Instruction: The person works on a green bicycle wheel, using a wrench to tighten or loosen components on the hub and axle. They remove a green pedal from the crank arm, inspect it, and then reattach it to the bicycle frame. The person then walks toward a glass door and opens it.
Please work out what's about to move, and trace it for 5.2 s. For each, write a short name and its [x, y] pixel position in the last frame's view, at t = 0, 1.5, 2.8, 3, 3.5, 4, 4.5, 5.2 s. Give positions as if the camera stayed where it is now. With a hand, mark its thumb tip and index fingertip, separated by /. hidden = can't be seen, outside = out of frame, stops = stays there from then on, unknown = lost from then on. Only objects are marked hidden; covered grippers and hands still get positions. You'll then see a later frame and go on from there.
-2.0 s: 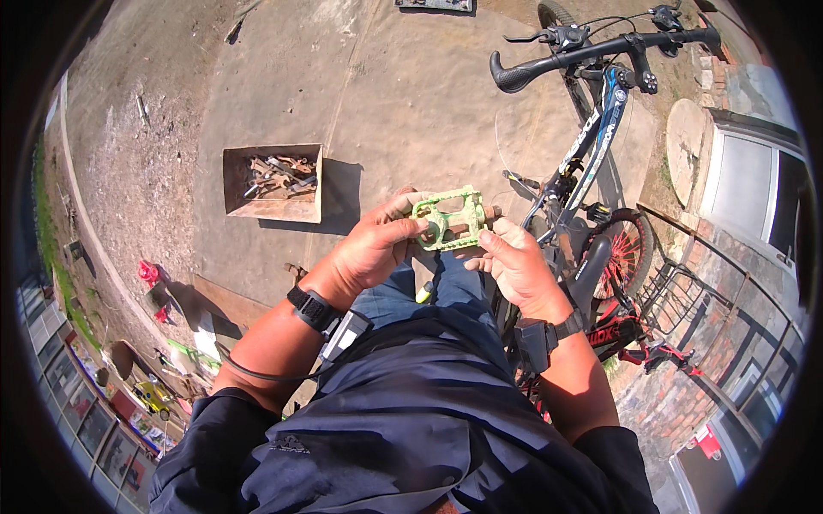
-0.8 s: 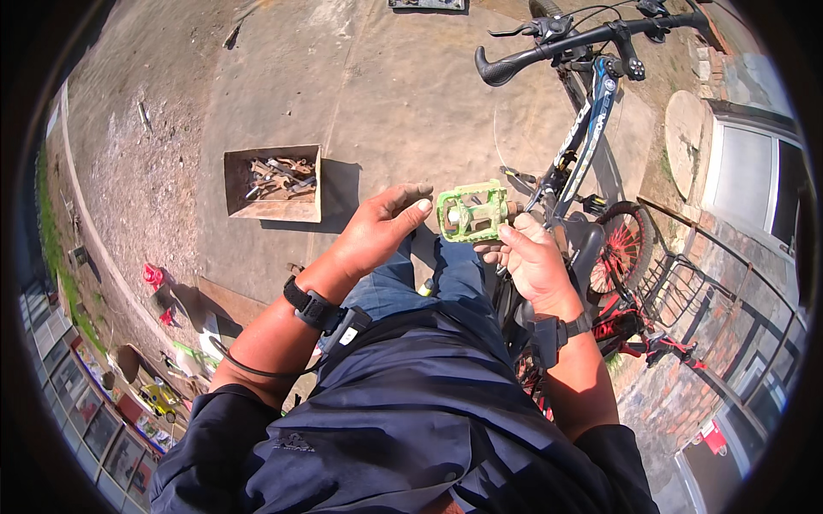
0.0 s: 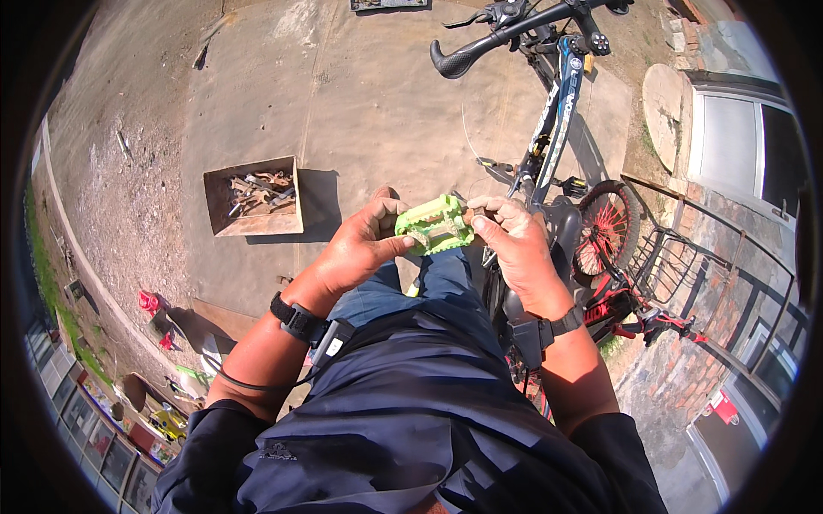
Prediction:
light green bicycle pedal: [435, 225] [432, 248] [341, 204] [315, 193] [282, 184] [330, 326] [356, 356] [343, 377]
left hand: [412, 243]/[415, 213] [426, 282]/[422, 224] [271, 279]/[248, 212] [215, 278]/[219, 230] [192, 280]/[181, 245] [293, 356]/[296, 356] [330, 387]/[336, 387] [315, 399]/[324, 398]
right hand: [477, 219]/[469, 206] [463, 234]/[458, 228] [284, 217]/[278, 209] [244, 205]/[236, 195] [192, 175]/[210, 177] [207, 183]/[221, 179] [191, 298]/[200, 288] [183, 290]/[188, 279]

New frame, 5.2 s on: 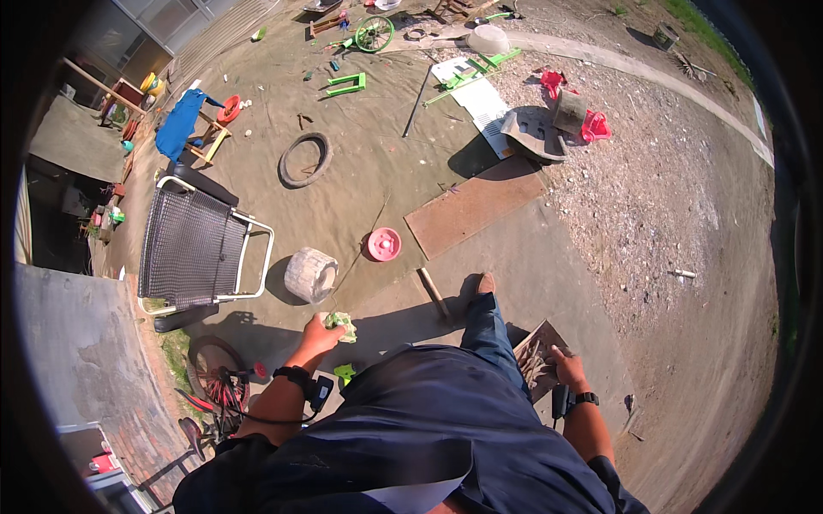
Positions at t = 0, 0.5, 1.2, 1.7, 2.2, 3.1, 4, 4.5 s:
light green bicycle pedal: [339, 326] [355, 296] [366, 157] [394, 53] [399, 47] hidden hidden hidden
left hand: [345, 325]/[338, 318] [363, 287]/[348, 284] [363, 113]/[348, 120] [333, 71]/[320, 82] [306, 108]/[302, 124] [226, 90]/[227, 96] [197, 66]/[198, 71] [196, 58]/[197, 63]
right hand: [555, 344]/[553, 349] [587, 239]/[585, 247] [514, 104]/[517, 115] [482, 53]/[486, 60] [414, 30]/[420, 35] [310, 24]/[313, 27] [266, 16]/[270, 18] [255, 11]/[258, 13]

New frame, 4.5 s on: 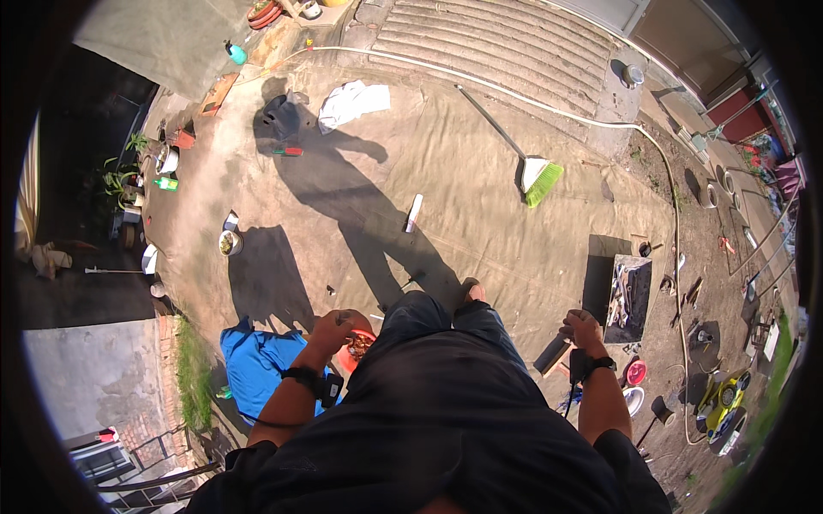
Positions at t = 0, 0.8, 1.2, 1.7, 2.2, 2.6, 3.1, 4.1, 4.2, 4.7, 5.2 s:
left hand: [352, 321]/[350, 315] [381, 81]/[379, 85] [403, 35]/[394, 29] outside outside outside outside outside outside outside outside
right hand: [569, 315]/[567, 314] [563, 157]/[563, 165] [564, 77]/[571, 82] [569, 36]/[573, 48] [570, 3]/[574, 14] outside/[583, 0] outside outside outside outside outside

